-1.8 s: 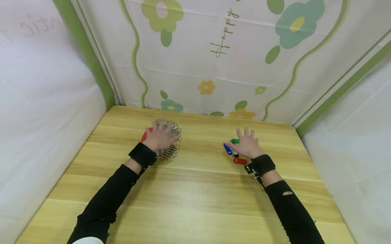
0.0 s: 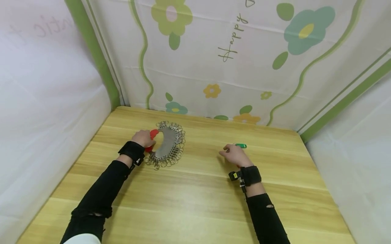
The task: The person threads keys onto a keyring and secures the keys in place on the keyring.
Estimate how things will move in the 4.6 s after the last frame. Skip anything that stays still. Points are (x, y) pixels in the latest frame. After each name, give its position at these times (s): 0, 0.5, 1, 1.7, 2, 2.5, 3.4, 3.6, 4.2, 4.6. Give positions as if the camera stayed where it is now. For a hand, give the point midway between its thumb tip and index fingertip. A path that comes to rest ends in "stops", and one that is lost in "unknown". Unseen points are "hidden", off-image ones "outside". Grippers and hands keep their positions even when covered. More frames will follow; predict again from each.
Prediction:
metal keyring holder with red handle: (166, 144) (166, 145) (166, 144) (168, 145) (169, 144) (174, 142) (179, 137) (177, 136) (184, 140) (186, 142)
left hand: (150, 141) (149, 143) (150, 141) (154, 137) (155, 135) (159, 132) (167, 128) (165, 128) (171, 132) (172, 134)

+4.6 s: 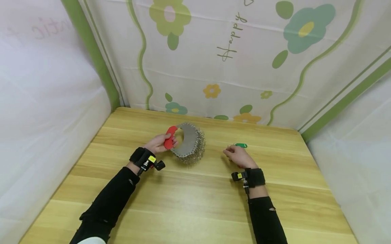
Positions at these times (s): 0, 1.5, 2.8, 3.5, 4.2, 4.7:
metal keyring holder with red handle: (186, 142) (173, 144) stops
left hand: (172, 135) (152, 142) (184, 140) (190, 138) stops
right hand: (225, 152) (242, 146) (236, 148) (234, 146) (235, 144) (233, 140)

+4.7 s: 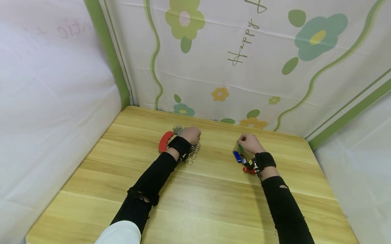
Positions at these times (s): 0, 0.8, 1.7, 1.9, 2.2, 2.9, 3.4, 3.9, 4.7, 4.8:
green key tag: (241, 148) (226, 143) (211, 140) stops
right hand: (239, 143) (227, 138) (205, 139) (203, 139) stops

